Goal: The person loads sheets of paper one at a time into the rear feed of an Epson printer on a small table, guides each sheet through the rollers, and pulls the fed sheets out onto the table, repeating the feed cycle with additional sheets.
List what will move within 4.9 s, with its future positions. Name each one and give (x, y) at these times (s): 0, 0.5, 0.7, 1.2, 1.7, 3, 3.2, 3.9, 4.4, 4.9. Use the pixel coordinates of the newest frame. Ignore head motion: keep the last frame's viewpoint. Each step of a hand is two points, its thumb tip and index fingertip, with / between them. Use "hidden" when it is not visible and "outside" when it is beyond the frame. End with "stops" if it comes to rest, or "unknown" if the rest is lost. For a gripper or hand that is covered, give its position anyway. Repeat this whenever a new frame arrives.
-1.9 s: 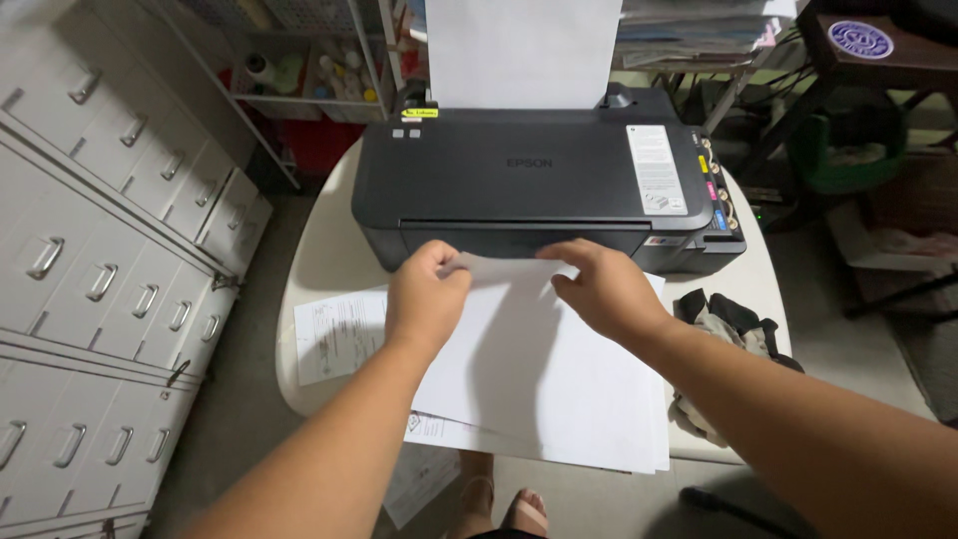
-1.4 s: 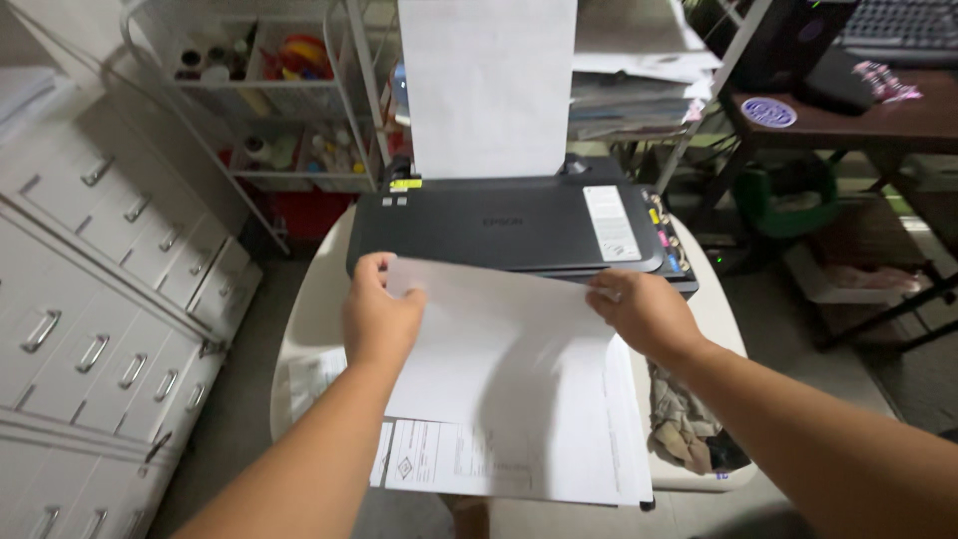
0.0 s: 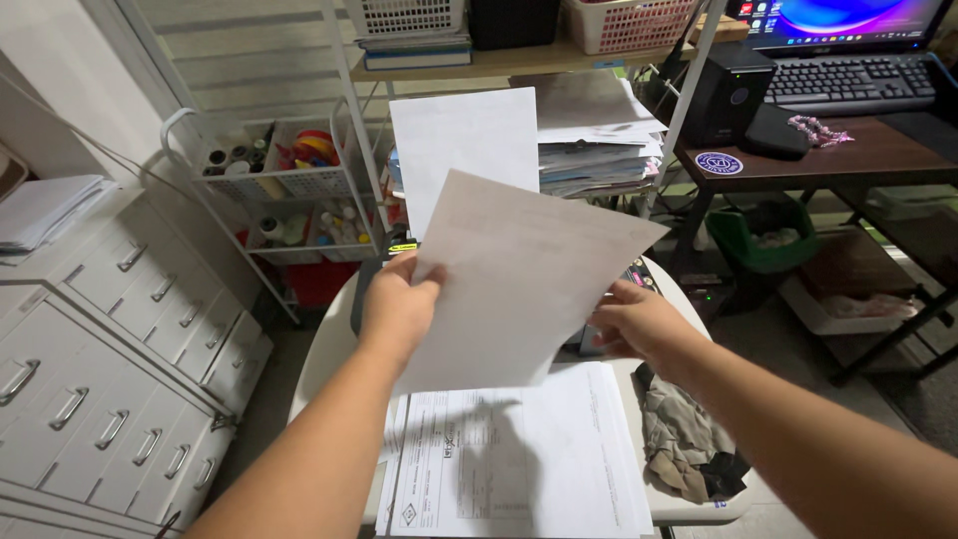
white paper sheet: (516, 284) (515, 310) (510, 324) (502, 272) (489, 163) (460, 100) (458, 88) (456, 107) stops
left hand: (441, 274)/(439, 257) (432, 319)/(423, 315) (435, 351)/(423, 341) (430, 330)/(424, 331) (421, 244)/(411, 232) (407, 183)/(403, 184) (403, 159)/(400, 163) (396, 178)/(394, 174) (397, 139)/(392, 142) (402, 155)/(397, 155)
right hand: (593, 317)/(585, 298) (596, 318)/(588, 320) (590, 336)/(581, 336) (579, 322)/(572, 321) (569, 251)/(562, 254) (536, 172)/(537, 176) (534, 143)/(533, 146) (528, 148)/(529, 150) (531, 117)/(533, 118) (530, 130)/(536, 133)

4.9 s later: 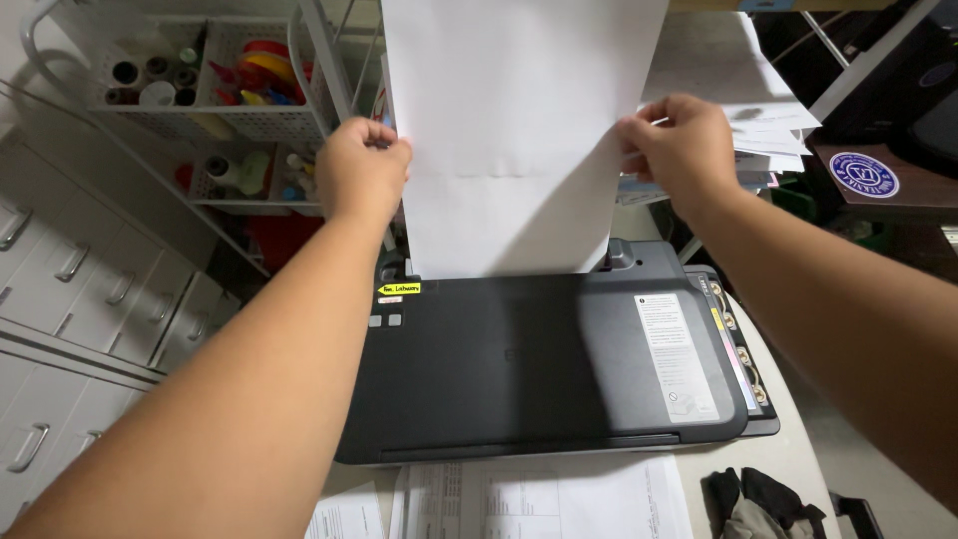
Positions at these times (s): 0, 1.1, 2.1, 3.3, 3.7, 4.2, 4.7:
white paper sheet: (516, 75) (524, 140) (512, 190) (543, 335) stops
printed form sheet: (536, 503) (536, 503) (536, 503) (536, 503) (536, 503) (536, 503) (543, 521)
left hand: (405, 150)/(397, 147) (417, 261)/(389, 237) (429, 273)/(401, 239) (429, 491)/(436, 509) (418, 531)/(418, 515) (436, 519)/(430, 486) (456, 534)/(429, 484)
right hand: (625, 123)/(633, 125) (607, 257)/(626, 245) (622, 270)/(640, 224) outside/(637, 512) outside/(614, 497) outside/(582, 497) outside/(575, 495)

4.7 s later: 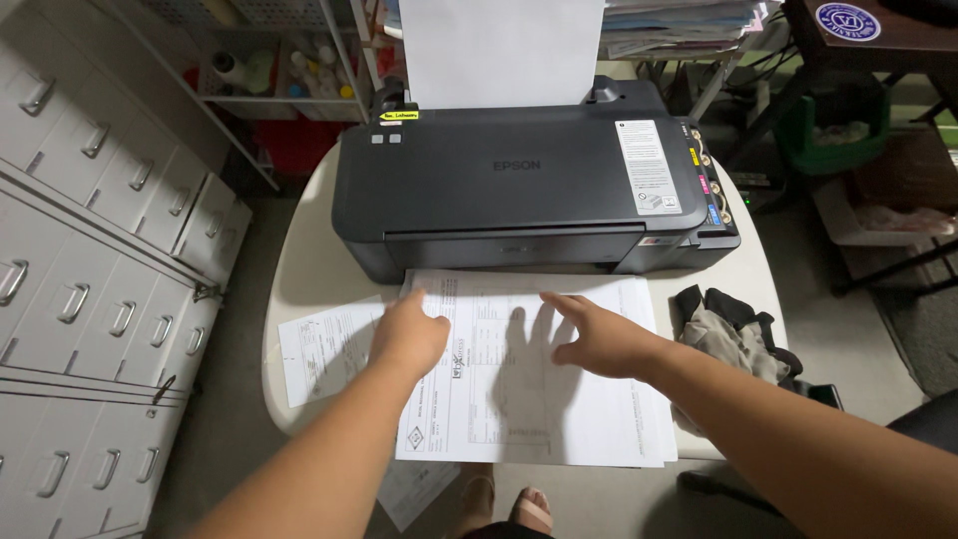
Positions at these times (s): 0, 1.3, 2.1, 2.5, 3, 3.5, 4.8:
printed form sheet: (524, 367) (543, 372) (549, 374) (558, 373) (565, 372) (569, 365) (569, 363)
left hand: (440, 321)/(418, 290) (484, 293)/(498, 292) (498, 307)/(507, 312) (470, 288)/(472, 270) (537, 289)/(535, 278) (534, 284)/(534, 271) (558, 271)/(560, 262)
right hand: (558, 361)/(546, 293) (499, 286)/(513, 270) (508, 294)/(519, 277) (541, 294)/(527, 296) (551, 270)/(538, 278) (559, 270)/(545, 271) (579, 266)/(570, 274)

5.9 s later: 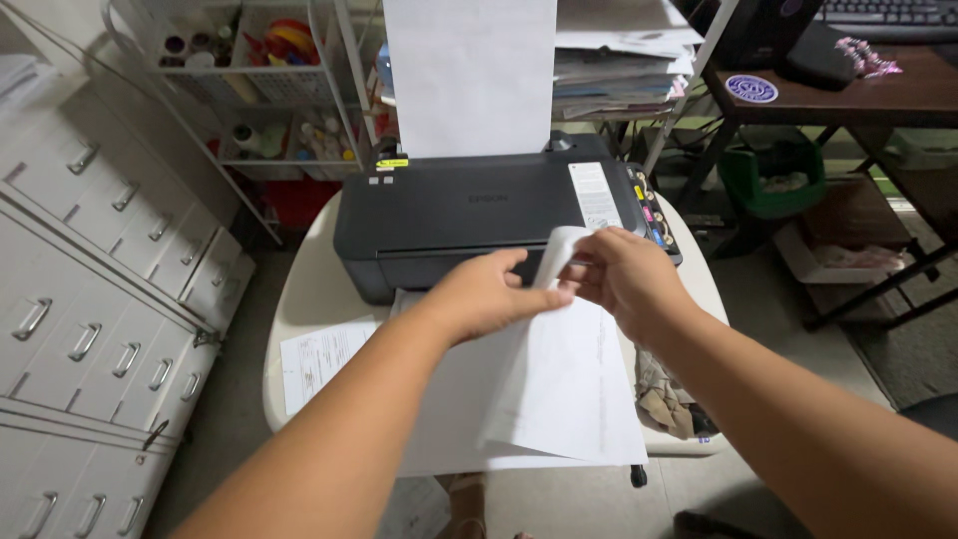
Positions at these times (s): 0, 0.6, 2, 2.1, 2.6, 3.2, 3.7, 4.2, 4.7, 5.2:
printed form sheet: (557, 359) (524, 156) (663, 59) (657, 28) (627, 1) outside outside (616, 9) stops
left hand: (561, 298)/(519, 254) (418, 121)/(423, 107) (546, 119)/(551, 84) (548, 103)/(552, 70) (571, 57)/(566, 32) (543, 70)/(517, 72) (529, 80)/(502, 81) (481, 119)/(459, 115) (455, 180)/(452, 190) (415, 309)/(420, 311)
right hand: (589, 237)/(582, 246) (662, 186)/(666, 169) (719, 162)/(703, 169) (725, 155)/(713, 150) (724, 121)/(729, 123) (727, 87)/(722, 91) (662, 45)/(665, 54) (665, 33)/(657, 44) (603, 116)/(593, 124) (544, 297)/(532, 288)

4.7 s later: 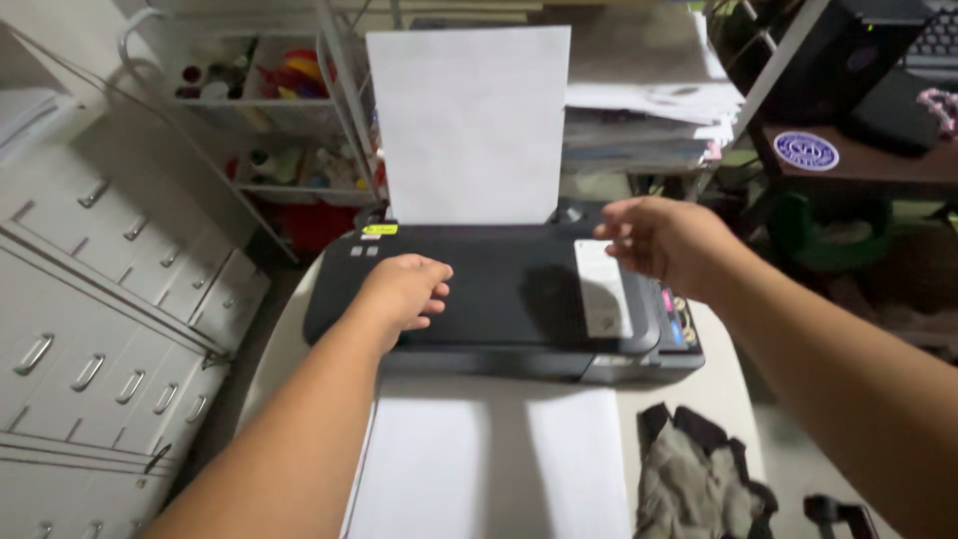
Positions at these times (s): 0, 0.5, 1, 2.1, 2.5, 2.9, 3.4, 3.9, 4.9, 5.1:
white paper sheet: (491, 467) (491, 467) (491, 467) (500, 501) (498, 496) (497, 494) (491, 489) (472, 368) (518, 197) (513, 170)
left hand: (446, 271)/(445, 279) (400, 397)/(407, 397) (402, 399)/(408, 397) (409, 397)/(425, 395) (413, 392)/(428, 394) (411, 392)/(425, 395) (414, 386)/(418, 389) (403, 315)/(400, 291) (413, 283)/(421, 271) (399, 241)/(397, 234)
right hand: (622, 211)/(610, 217) (537, 417)/(528, 395) (505, 481)/(509, 401) (427, 424)/(429, 381) (424, 423)/(427, 381) (420, 423)/(422, 389) (426, 386)/(443, 380) (524, 363)/(544, 323) (625, 272)/(612, 244) (618, 258)/(607, 235)

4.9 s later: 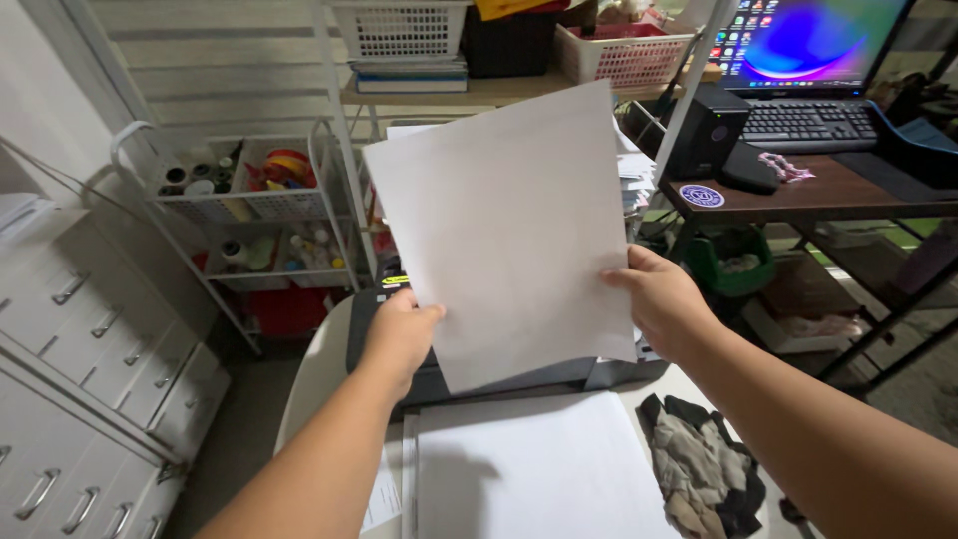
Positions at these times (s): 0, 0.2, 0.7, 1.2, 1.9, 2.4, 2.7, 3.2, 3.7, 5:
white paper sheet: (512, 237) (508, 216) (502, 217) (479, 174) (458, 125) (456, 129) (458, 132) (457, 144) (460, 162) (466, 182)
left hand: (440, 309)/(441, 301) (429, 275)/(423, 272) (421, 302)/(414, 291) (412, 275)/(407, 275) (388, 177)/(386, 159) (385, 153)/(385, 145) (386, 164)/(385, 142) (387, 191)/(388, 186) (393, 222)/(394, 217) (416, 244)/(399, 216)
right hand: (603, 271)/(589, 256) (595, 265)/(583, 253) (573, 286)/(569, 283) (557, 257)/(555, 263) (529, 160)/(529, 163) (520, 149)/(524, 153) (520, 152)/(523, 157) (520, 177)/(525, 179) (522, 218)/(527, 221) (517, 245)/(531, 212)

